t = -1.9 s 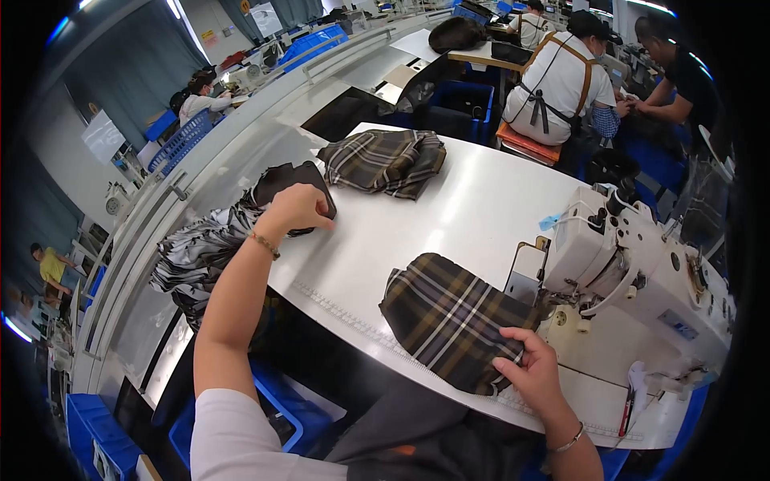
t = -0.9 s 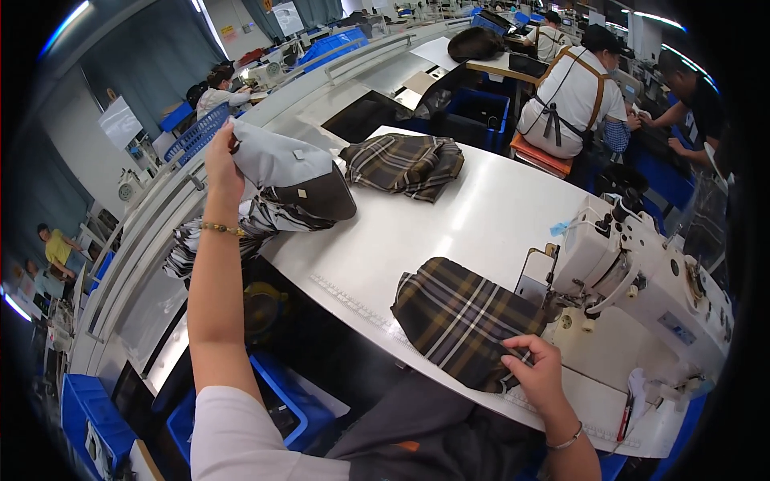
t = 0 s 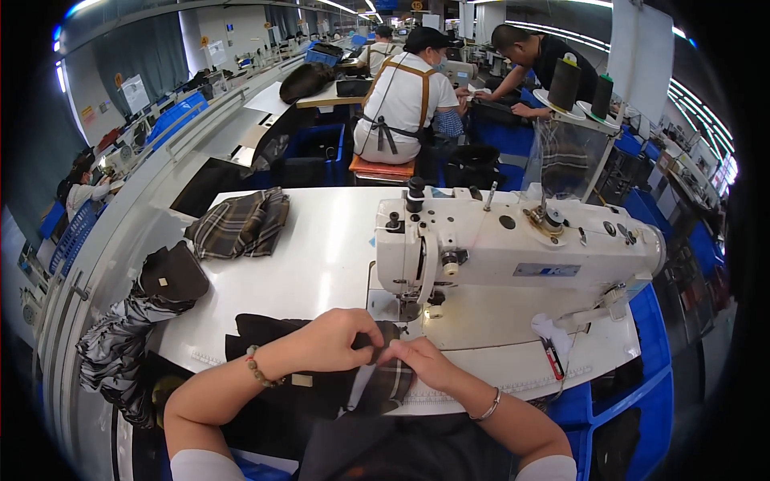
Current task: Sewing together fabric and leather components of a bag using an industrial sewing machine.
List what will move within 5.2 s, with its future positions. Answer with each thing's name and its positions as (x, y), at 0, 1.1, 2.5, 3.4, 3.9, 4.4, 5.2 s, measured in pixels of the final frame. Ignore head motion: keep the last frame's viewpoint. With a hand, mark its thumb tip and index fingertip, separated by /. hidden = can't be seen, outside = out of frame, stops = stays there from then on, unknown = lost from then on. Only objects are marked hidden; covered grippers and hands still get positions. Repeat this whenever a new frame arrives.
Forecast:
dark fabric panel with grey backing: (289, 379) (325, 428) (354, 405) (354, 402) (353, 407) stops
left hand: (365, 349)/(375, 343) (348, 413)/(312, 406) (378, 363)/(370, 359) (381, 357)/(374, 352) (380, 359)/(374, 354) (382, 357)/(375, 354) (389, 365)/(391, 357)
right hand: (382, 359)/(378, 364) (385, 395)/(387, 392) (397, 367)/(405, 366) (401, 359)/(409, 354) (402, 364)/(416, 360) stops

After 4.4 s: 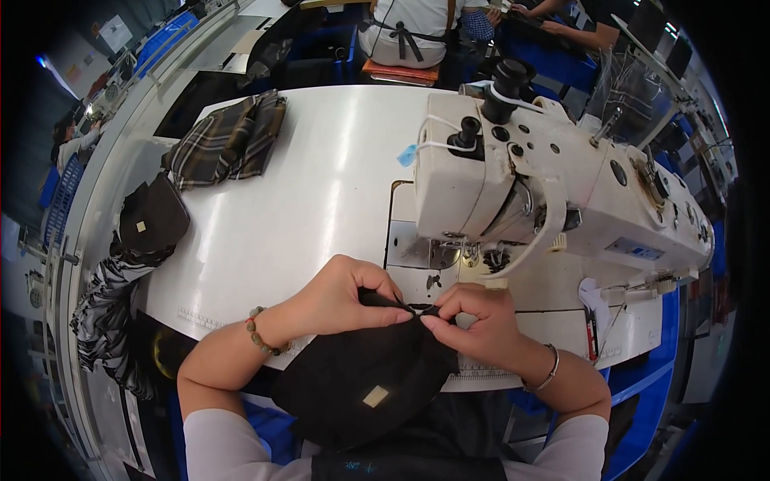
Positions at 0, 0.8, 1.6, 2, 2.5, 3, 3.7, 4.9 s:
dark fabric panel with grey backing: (365, 376) (365, 381) (366, 382) (371, 381) (371, 378) (355, 363) (365, 371) (374, 366)
left hand: (400, 318)/(392, 313) (409, 330)/(413, 319) (403, 328)/(406, 322) (405, 331)/(409, 316) (397, 326)/(396, 319) (386, 300)/(382, 298) (396, 308)/(387, 304) (398, 301)/(398, 299)
right hand: (428, 324)/(445, 322) (424, 328)/(443, 324) (426, 327)/(435, 323) (425, 327)/(435, 321) (414, 330)/(416, 323) (412, 328)/(406, 307) (413, 331)/(432, 326) (413, 315)/(420, 304)

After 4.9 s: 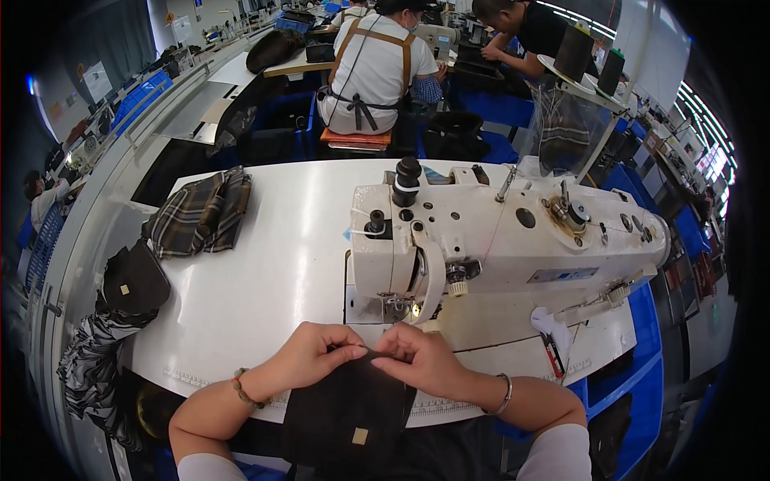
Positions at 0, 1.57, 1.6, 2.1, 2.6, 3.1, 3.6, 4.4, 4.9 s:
dark fabric panel with grey backing: (346, 411) (347, 403) (347, 404) (352, 402) (350, 400) (349, 401) (351, 400) (275, 378) (304, 355)
left hand: (361, 353)/(361, 351) (361, 344)/(357, 348) (360, 344)/(355, 348) (357, 343)/(353, 345) (353, 337)/(349, 341) (354, 339)/(349, 343) (356, 339)/(352, 344) (346, 335)/(344, 331) (368, 311)/(366, 295)
right hand: (375, 364)/(381, 354) (386, 365)/(397, 362) (387, 366)/(398, 362) (389, 360)/(409, 358) (399, 350)/(395, 341) (393, 361)/(396, 360) (391, 356)/(402, 353) (370, 383)/(357, 375) (385, 370)/(376, 356)

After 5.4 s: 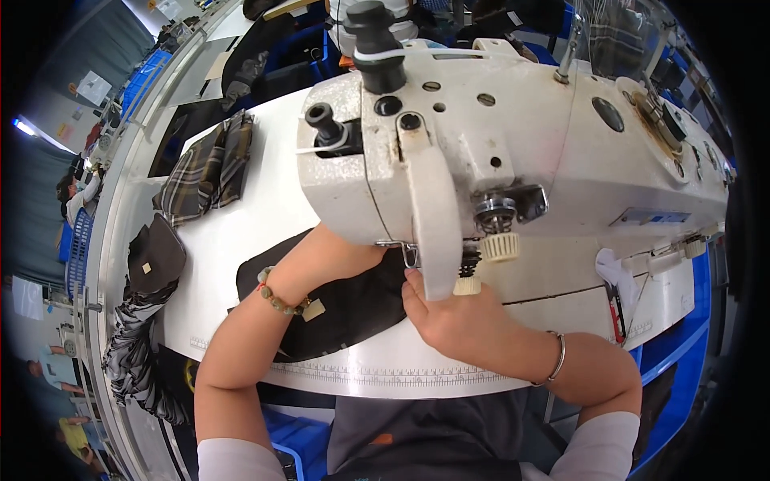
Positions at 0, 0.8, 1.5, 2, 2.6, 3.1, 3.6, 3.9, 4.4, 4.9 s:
dark fabric panel with grey backing: (331, 303) (323, 271) (321, 241) (313, 239) (311, 239) (312, 240) (313, 240) (311, 245) (306, 254) (311, 258)
left hand: (394, 239)/(409, 217) (388, 211)/(404, 185) (367, 293)/(393, 265) (381, 262)/(391, 255) (388, 270)/(393, 260) (392, 275)/(405, 266) (389, 271)/(403, 258) (390, 284)/(405, 266) (390, 295)/(406, 270) (395, 299)/(411, 275)
right hand: (428, 312)/(416, 290) (433, 290)/(418, 266) (435, 284)/(416, 262) (418, 304)/(401, 286) (427, 299)/(418, 280) (427, 307)/(417, 287) (426, 323)/(412, 298) (425, 325)/(412, 300) stops

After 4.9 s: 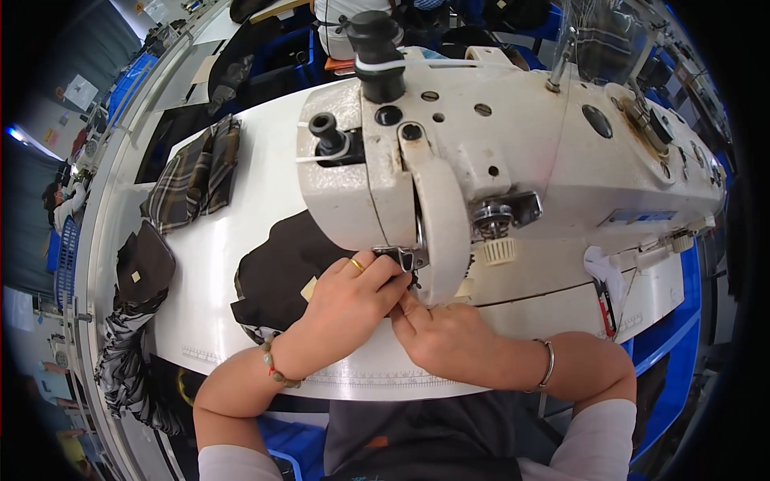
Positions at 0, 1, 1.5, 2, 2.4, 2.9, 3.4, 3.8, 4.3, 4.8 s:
olive plaid fabric panel: hidden hidden (364, 339) (374, 350) (378, 353) (360, 378) (359, 380) (370, 389) (371, 391) (376, 392)
dark fabric panel with grey backing: (301, 265) (291, 259) (307, 309) (315, 313) (319, 310) (328, 293) (333, 284) (336, 297) (343, 297) (345, 297)
left hand: (386, 302)/(401, 279) (370, 282)/(385, 259) (363, 285)/(376, 270) (385, 287)/(394, 278) (381, 290)/(389, 276) (370, 328)/(391, 282) (376, 338)/(400, 283) (376, 354)/(399, 291) (379, 350)/(399, 302) (383, 348)/(403, 299)
right hand: (414, 330)/(406, 307) (407, 309)/(395, 286) (410, 314)/(392, 282) (410, 320)/(399, 299) (400, 329)/(399, 284) (405, 328)/(400, 308) (404, 333)/(404, 323) (411, 347)/(410, 331) (415, 357)/(410, 334) (416, 358)/(420, 344)

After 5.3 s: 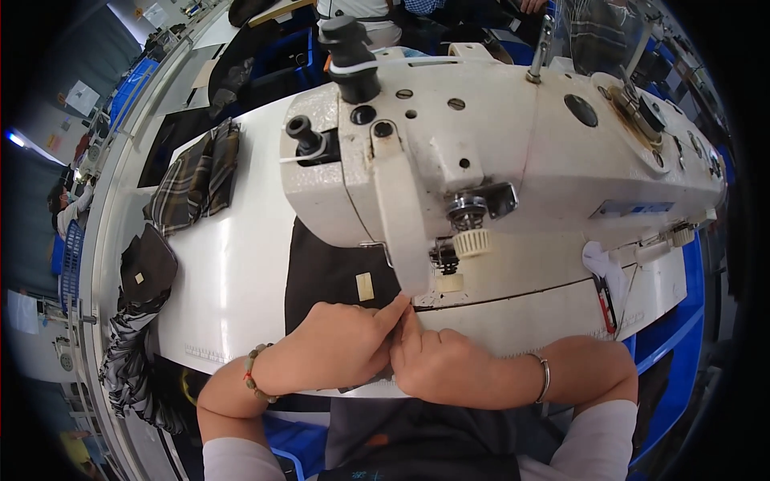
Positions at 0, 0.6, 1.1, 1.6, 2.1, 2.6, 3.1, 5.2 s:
dark fabric panel with grey backing: (339, 283) (339, 281) (324, 254) (330, 262) (318, 246) (330, 203) (326, 209) (323, 210)
left hand: (385, 340)/(402, 290) (383, 341)/(402, 295) (385, 297)/(396, 272) (384, 319)/(398, 298) (388, 290)/(399, 266) (383, 277)/(395, 268) stops
right hand: (418, 344)/(415, 324) (415, 352)/(411, 327) (415, 322)/(413, 301) (417, 343)/(411, 320) (408, 322)/(411, 309) (420, 307)/(406, 288) (414, 316)/(402, 298) (417, 332)/(400, 308)

